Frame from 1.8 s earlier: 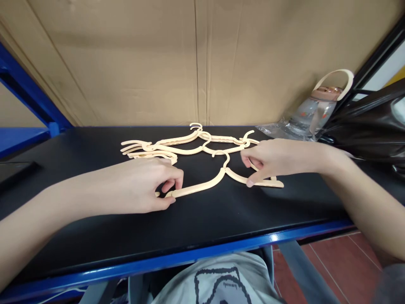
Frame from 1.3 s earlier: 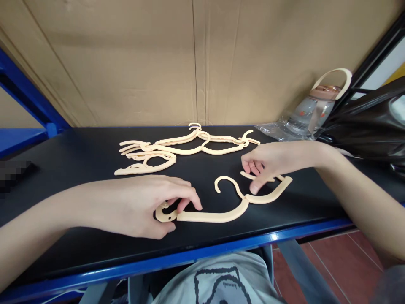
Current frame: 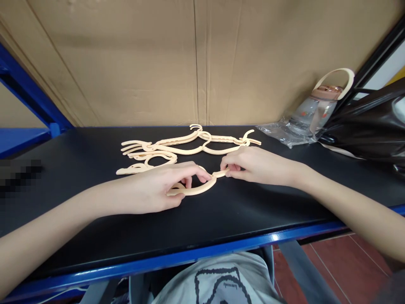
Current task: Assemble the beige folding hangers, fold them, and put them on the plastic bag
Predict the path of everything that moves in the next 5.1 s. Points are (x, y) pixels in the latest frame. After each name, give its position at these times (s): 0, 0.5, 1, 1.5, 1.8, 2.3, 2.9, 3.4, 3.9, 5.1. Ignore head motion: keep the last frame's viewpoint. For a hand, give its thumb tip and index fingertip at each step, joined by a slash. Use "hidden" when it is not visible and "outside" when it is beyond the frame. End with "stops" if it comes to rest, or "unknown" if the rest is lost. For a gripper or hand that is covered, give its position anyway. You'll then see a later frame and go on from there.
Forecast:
beige folding hanger: (210, 181) (204, 188) (195, 196) (179, 173) (152, 153) (151, 157) (142, 153) stops
beige folding hanger: (202, 148) (202, 148) (202, 146) (223, 172) (235, 195) (227, 198) (228, 208) (233, 211) (222, 187) (208, 173)
left hand: (182, 194)/(209, 185) (193, 193)/(212, 177) (201, 218)/(200, 185) (181, 187)/(183, 162) (163, 160)/(156, 149) (161, 165)/(165, 154) (194, 193)/(193, 176) (200, 193)/(203, 164) (201, 194)/(190, 183) (196, 184)/(211, 176)
right hand: (229, 173)/(231, 178) (229, 183)/(219, 188) (227, 154)/(218, 151) (240, 173)/(239, 173) (253, 182)/(252, 187) (254, 187)/(247, 183) (257, 173)/(249, 168) (262, 184)/(241, 172) (257, 175)/(241, 174) (224, 168)/(215, 166)

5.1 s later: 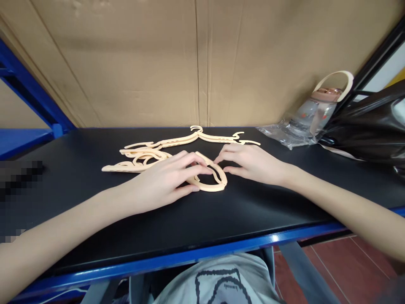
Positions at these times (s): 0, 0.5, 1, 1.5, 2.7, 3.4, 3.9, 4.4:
beige folding hanger: (145, 155) (145, 155) (145, 155) (145, 155) (145, 155) (154, 161) hidden hidden
beige folding hanger: (209, 174) (204, 179) (195, 187) (144, 153) (144, 158) (151, 156) hidden hidden
beige folding hanger: (134, 165) (134, 165) (134, 165) (134, 165) (134, 165) (153, 168) hidden hidden
left hand: (197, 185)/(211, 176) (199, 193)/(205, 164) (191, 199)/(199, 169) (146, 158)/(147, 148) (133, 166)/(158, 151) (149, 164)/(163, 150) unknown
right hand: (225, 168)/(216, 167) (218, 173)/(215, 175) (218, 176)/(214, 173) (221, 170)/(220, 172) stops

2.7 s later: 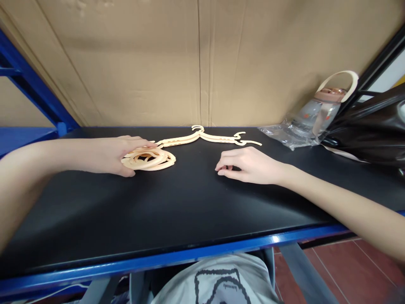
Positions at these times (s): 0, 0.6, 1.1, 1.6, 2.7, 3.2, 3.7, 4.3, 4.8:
beige folding hanger: (154, 160) (155, 159) hidden hidden (125, 159) hidden hidden (119, 155) (119, 155)
beige folding hanger: (146, 156) (152, 154) hidden hidden (130, 150) hidden hidden (118, 151) (118, 151)
beige folding hanger: (201, 133) (201, 133) (201, 133) (201, 133) (201, 133) (202, 134) (204, 137) (219, 159) (221, 165)
beige folding hanger: (150, 166) (154, 166) hidden hidden (124, 164) hidden hidden hidden (120, 159)
left hand: (134, 165)/(159, 150) (150, 162)/(165, 149) unknown
right hand: (222, 172)/(220, 175) (223, 173)/(220, 175) (222, 173)/(218, 175) (223, 172)/(219, 173) (228, 149)/(230, 148) (230, 143)/(229, 146) (231, 146)/(231, 144) (221, 165)/(235, 170) (223, 167)/(238, 174)

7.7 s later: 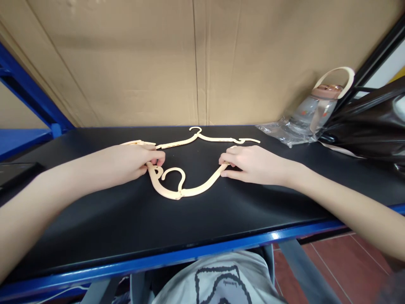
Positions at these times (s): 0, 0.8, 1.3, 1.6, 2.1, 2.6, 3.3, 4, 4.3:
beige folding hanger: (181, 193) (179, 200) (184, 183) (187, 187) (195, 187) (204, 182) (214, 197) (190, 181) (166, 149)
left hand: (146, 164)/(153, 172) (157, 167)/(159, 172) unknown
right hand: (223, 172)/(226, 170) (217, 181)/(218, 176) (220, 170)/(224, 170) (221, 170)/(215, 168) (221, 170)/(209, 163) (216, 169)/(215, 168) (212, 172)/(206, 165) (214, 167)/(208, 154) (214, 167)/(207, 156)

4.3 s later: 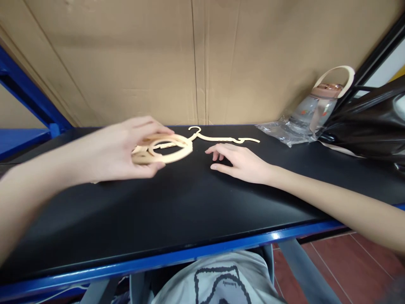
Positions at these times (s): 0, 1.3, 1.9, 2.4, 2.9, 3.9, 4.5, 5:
beige folding hanger: (116, 158) (116, 158) (116, 158) (116, 167) (118, 162) (122, 154) (125, 150) (125, 150)
beige folding hanger: (114, 152) (114, 152) (114, 152) (117, 160) (119, 156) (124, 149) (125, 146) (125, 146)
beige folding hanger: (165, 149) (141, 146) (126, 134) (123, 150) (123, 148) (124, 143) stops
beige folding hanger: (197, 135) (197, 135) (197, 135) (197, 135) (199, 135) (242, 188) (209, 189) (209, 188)
beige folding hanger: (116, 164) (116, 164) (116, 164) (115, 172) (118, 167) (123, 160) (122, 155) (122, 155)
left hand: (161, 161)/(173, 139) (146, 157)/(153, 139) (137, 149)/(130, 128) (137, 161)/(124, 142) unknown
right hand: (213, 167)/(207, 156) (215, 168)/(210, 163) (215, 168)/(211, 164) (215, 168)/(211, 164) (232, 147)/(224, 137) (243, 153)/(240, 160) (234, 166)/(234, 165) (240, 158)/(236, 162)

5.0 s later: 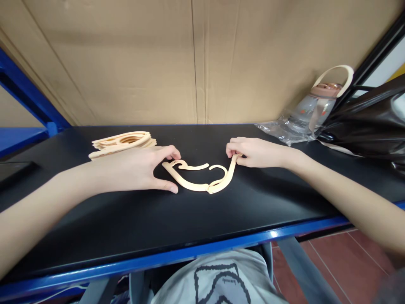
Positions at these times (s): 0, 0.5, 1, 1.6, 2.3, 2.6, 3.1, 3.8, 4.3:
beige folding hanger: (208, 187) (205, 177) (188, 155) (192, 157) (193, 160) (195, 162) (196, 176) (196, 167) (188, 178)
left hand: (177, 186)/(180, 163) (181, 182)/(171, 173) (173, 173)/(165, 174) (172, 173)/(167, 176) (169, 175)/(170, 176) (169, 171)/(172, 176) (174, 169)/(179, 177) (184, 177)/(191, 178) (188, 189)/(198, 170)
right hand: (239, 157)/(235, 160) (237, 154)/(235, 156) (234, 154)/(237, 156) (226, 160)/(218, 147) (226, 159)/(226, 159) (228, 158)/(224, 157) (225, 159)/(212, 158) (219, 166)/(210, 171) (224, 172)/(199, 172)

